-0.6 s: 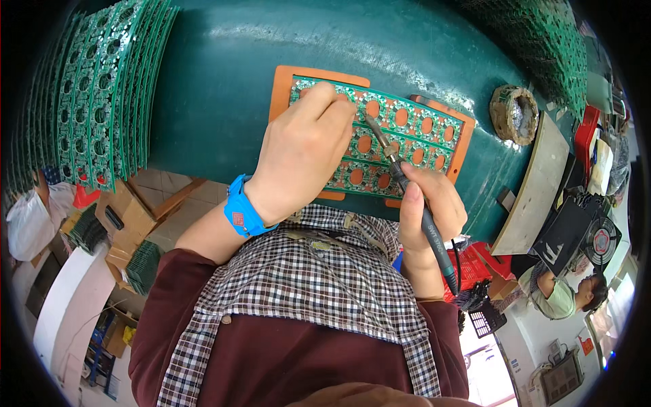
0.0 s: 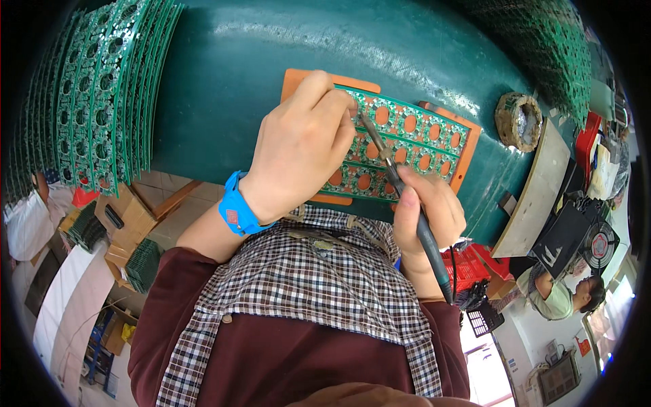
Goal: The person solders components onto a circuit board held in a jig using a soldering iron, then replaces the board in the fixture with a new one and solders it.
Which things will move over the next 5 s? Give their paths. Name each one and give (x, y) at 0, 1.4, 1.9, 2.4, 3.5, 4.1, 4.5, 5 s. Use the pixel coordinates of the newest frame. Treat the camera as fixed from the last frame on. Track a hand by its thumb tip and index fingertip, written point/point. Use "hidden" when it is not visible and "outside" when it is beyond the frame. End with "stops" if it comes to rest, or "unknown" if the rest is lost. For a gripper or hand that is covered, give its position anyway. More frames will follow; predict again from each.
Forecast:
soldering iron: (405, 193) (384, 243) (389, 217) (401, 196) (383, 216) (377, 238) (372, 239) (392, 218)
left hand: (338, 117)/(347, 108) (325, 175)/(329, 168) (331, 147)/(333, 141) (331, 123)/(332, 113) (321, 147)/(324, 140) (317, 167)/(322, 162) (304, 169)/(305, 161) (323, 144)/(320, 139)
right hand: (402, 183)/(405, 170) (381, 233)/(380, 221) (387, 209)/(389, 196) (395, 185)/(398, 171) (382, 207)/(379, 192) (374, 230)/(372, 217) (367, 227)/(365, 216) (390, 208)/(390, 194)

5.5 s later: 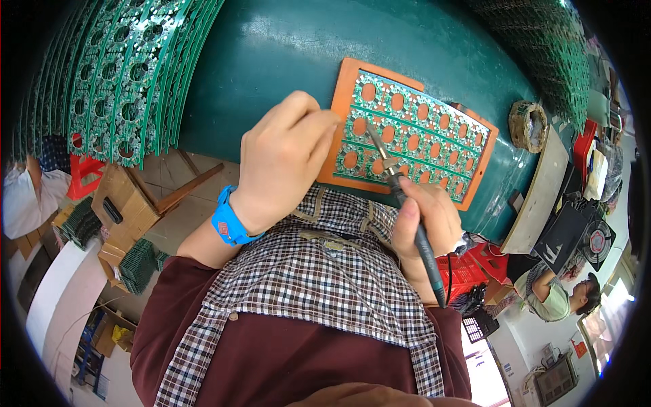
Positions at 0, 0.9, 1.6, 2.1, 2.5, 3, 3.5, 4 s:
soldering iron: (406, 203) (563, 171) hidden (619, 225) (522, 138) (450, 168) (471, 140) (463, 142)
green circuit board panel: (416, 141) (390, 130) (386, 135) (93, 70) stops
green circuit board panel: hidden hidden hidden (564, 47) (384, 74) (372, 112) (375, 128) (372, 126)
left hand: (327, 127)/(326, 122) (320, 122)/(307, 120) (312, 114)/(292, 101) (93, 128)/(89, 144) (79, 126)/(77, 137) (172, 123)/(161, 114) (309, 162)/(326, 130) (303, 156)/(329, 131)
right hand: (401, 193)/(404, 179) (559, 169)/(571, 151) unknown

